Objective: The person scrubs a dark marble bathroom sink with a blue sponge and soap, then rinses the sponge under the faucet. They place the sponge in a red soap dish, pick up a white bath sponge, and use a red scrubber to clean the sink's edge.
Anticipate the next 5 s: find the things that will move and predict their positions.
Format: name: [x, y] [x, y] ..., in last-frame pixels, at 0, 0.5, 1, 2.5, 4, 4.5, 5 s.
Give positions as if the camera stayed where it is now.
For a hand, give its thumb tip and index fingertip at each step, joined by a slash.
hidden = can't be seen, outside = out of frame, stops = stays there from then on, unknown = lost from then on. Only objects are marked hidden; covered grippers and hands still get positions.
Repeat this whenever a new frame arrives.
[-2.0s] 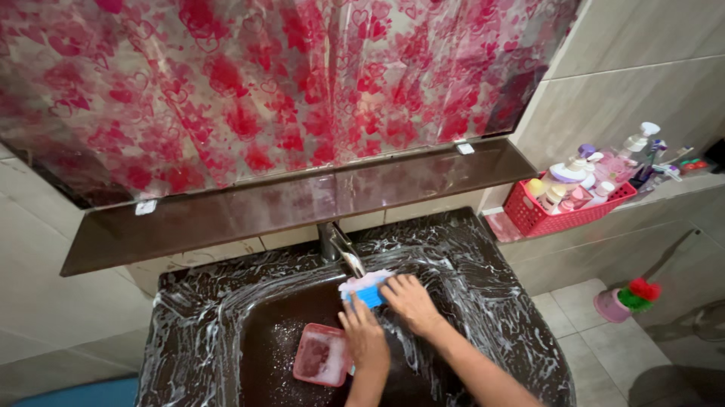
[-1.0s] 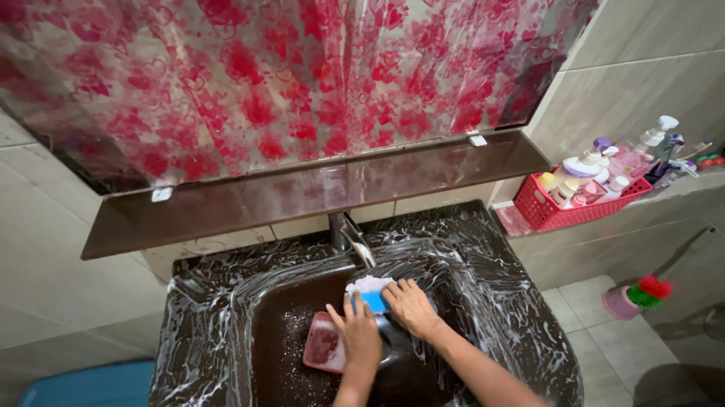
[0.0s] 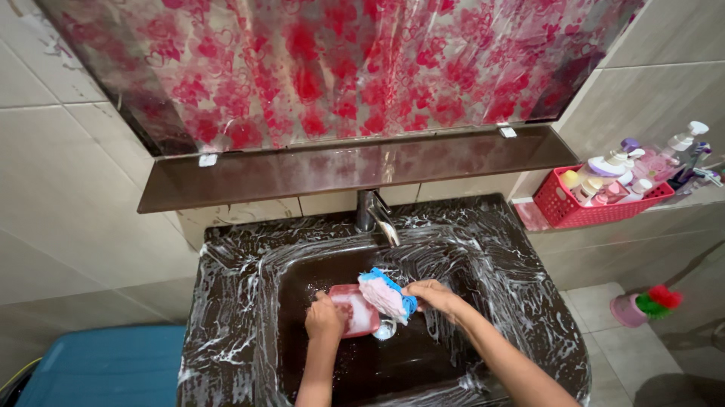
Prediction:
blue scrub brush with pale pink cloth: [386, 294] [382, 307] [394, 311] [386, 290] [337, 294] [366, 283] [392, 294]
red plastic soap dish: [353, 311] [360, 313] [378, 310] [374, 287] [323, 291] [302, 291] [305, 284]
left hand: [337, 309]/[322, 301] [358, 319]/[333, 309] [371, 351]/[349, 283] [372, 320]/[364, 268] [333, 323]/[295, 274] [317, 319]/[262, 277] [315, 311]/[263, 272]
right hand: [406, 290]/[401, 297] [394, 303]/[395, 295] [398, 307]/[404, 298] [396, 309]/[397, 287] [358, 286]/[353, 287] [390, 282]/[385, 285] [400, 302]/[407, 290]

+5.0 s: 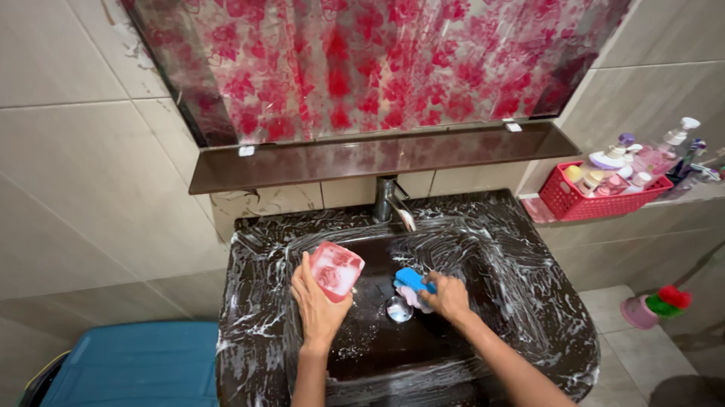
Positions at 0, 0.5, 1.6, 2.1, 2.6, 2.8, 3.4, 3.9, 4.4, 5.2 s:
blue scrub brush with pale pink cloth: [413, 286] [403, 288] [421, 282] [416, 275] [405, 260] [402, 277] [391, 245] [394, 275] [375, 251] [363, 247]
red plastic soap dish: [335, 270] [290, 273] stops
left hand: [347, 292]/[301, 254] [312, 288]/[250, 267] [398, 299]/[409, 277] [404, 306]/[409, 281] [391, 296]/[396, 263] [395, 308]/[392, 276] [384, 281]/[388, 246] [388, 306]/[384, 274] [370, 288]/[368, 256] [363, 282]/[358, 247]
right hand: [421, 293]/[428, 283] [413, 299]/[417, 286] [438, 297]/[431, 279] [438, 284]/[425, 270] [426, 272]/[414, 258] [422, 286]/[412, 275] [414, 258]/[404, 242] [412, 284]/[403, 270] [392, 264]/[385, 249] [382, 262]/[375, 243]

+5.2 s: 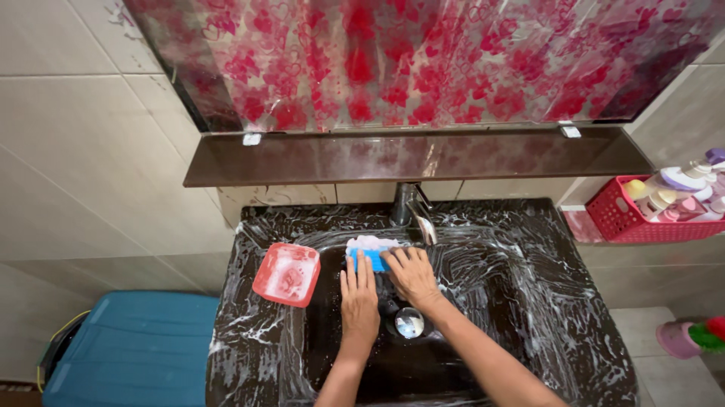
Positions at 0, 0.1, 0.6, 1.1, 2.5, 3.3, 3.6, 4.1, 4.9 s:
blue scrub brush with pale pink cloth: [369, 256] [367, 252] [360, 287] [350, 253] [341, 270] [343, 263] [340, 273] [350, 283] [353, 289]
left hand: [367, 293]/[364, 255] [363, 297]/[363, 258] [365, 319]/[358, 286] [352, 299]/[350, 258] [349, 301]/[347, 271] [351, 300]/[348, 270] [354, 299]/[350, 277] [363, 310]/[357, 287] [361, 325]/[358, 295]
right hand: [390, 273]/[383, 253] [388, 270]/[382, 250] [382, 301]/[373, 283] [367, 274]/[363, 253] [357, 293]/[359, 276] [358, 285]/[360, 265] [364, 299]/[357, 275] [370, 306]/[366, 285] [382, 306]/[365, 284]

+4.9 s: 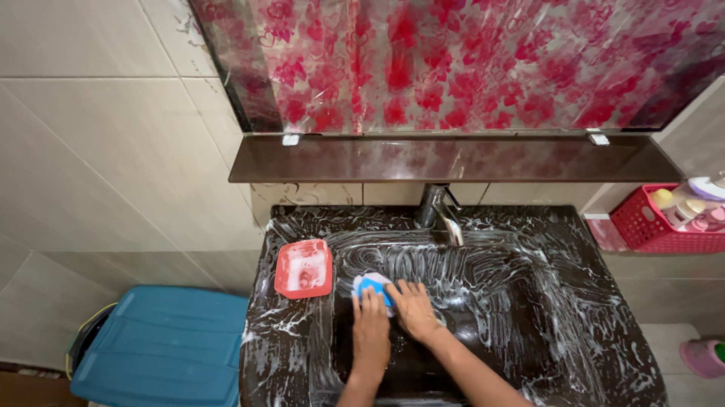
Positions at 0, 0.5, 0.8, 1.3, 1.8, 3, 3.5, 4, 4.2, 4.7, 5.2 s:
blue scrub brush with pale pink cloth: [374, 289] [365, 288] [359, 292] [382, 305] [361, 302] [372, 318] [371, 322] [381, 324] [364, 327] [373, 326] [375, 330]
left hand: [382, 325]/[379, 296] [376, 326]/[370, 295] [374, 316]/[364, 293] [388, 337]/[383, 309] [377, 335]/[364, 304] [379, 346]/[374, 325] [369, 345]/[371, 332] [385, 338]/[383, 336] [367, 339]/[365, 337] [369, 340]/[370, 338] [373, 343]/[369, 341]
right hand: [402, 308]/[386, 286] [386, 311]/[378, 285] [378, 313]/[372, 287] [411, 318]/[392, 295] [381, 323]/[373, 297] [393, 332]/[382, 310] [399, 334]/[381, 313] [402, 333]/[392, 312] [384, 343]/[374, 317] [395, 333]/[381, 314] [395, 339]/[382, 320]

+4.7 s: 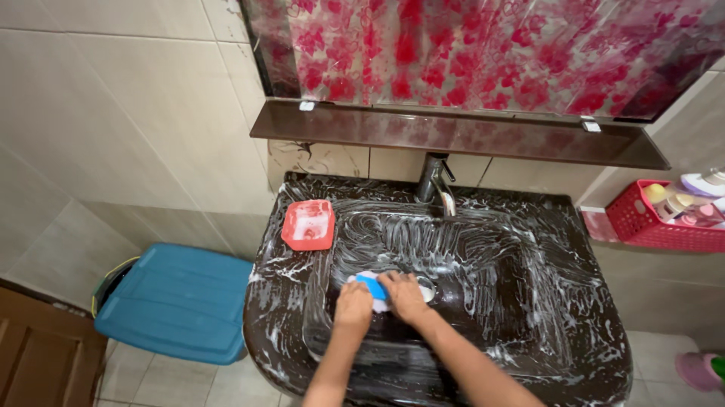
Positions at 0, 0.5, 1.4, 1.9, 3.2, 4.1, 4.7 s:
blue scrub brush with pale pink cloth: [370, 288] [372, 293] [384, 299] [357, 302] [355, 318] [370, 320] [396, 322]
left hand: [365, 301]/[367, 299] [369, 305]/[366, 303] [380, 308]/[376, 309] [349, 305]/[348, 308] [338, 303]/[335, 308] [358, 321]/[352, 316] [378, 309]/[374, 311]
right hand: [390, 297]/[378, 278] [389, 303]/[379, 284] [402, 308]/[392, 289] [372, 314]/[361, 291] [370, 324]/[349, 301] [385, 324]/[364, 303] [396, 325]/[398, 309]

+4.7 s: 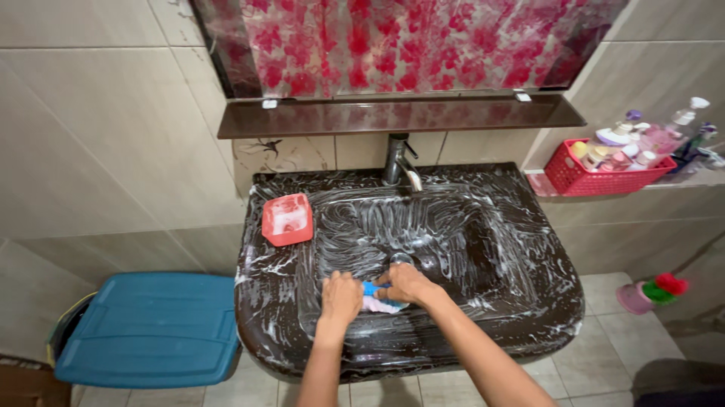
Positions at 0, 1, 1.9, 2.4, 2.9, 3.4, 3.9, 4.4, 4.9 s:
blue scrub brush with pale pink cloth: [377, 295] [386, 290] [396, 296] [417, 293] [399, 294] [413, 288] [390, 281] [429, 278] [411, 283]
left hand: [359, 286]/[356, 290] [368, 282]/[370, 280] [372, 288]/[379, 284] [394, 289]/[401, 283] [378, 292]/[382, 287] [392, 294]/[395, 293] [373, 287]/[373, 286] [412, 291]/[417, 286] [390, 283]/[395, 278]
right hand: [378, 297]/[377, 283] [394, 292]/[394, 282] [413, 295]/[395, 282] [440, 295]/[418, 280] [417, 292]/[400, 283] [429, 289]/[415, 276] [410, 288]/[397, 271] [446, 281]/[436, 265] [431, 285]/[416, 271]

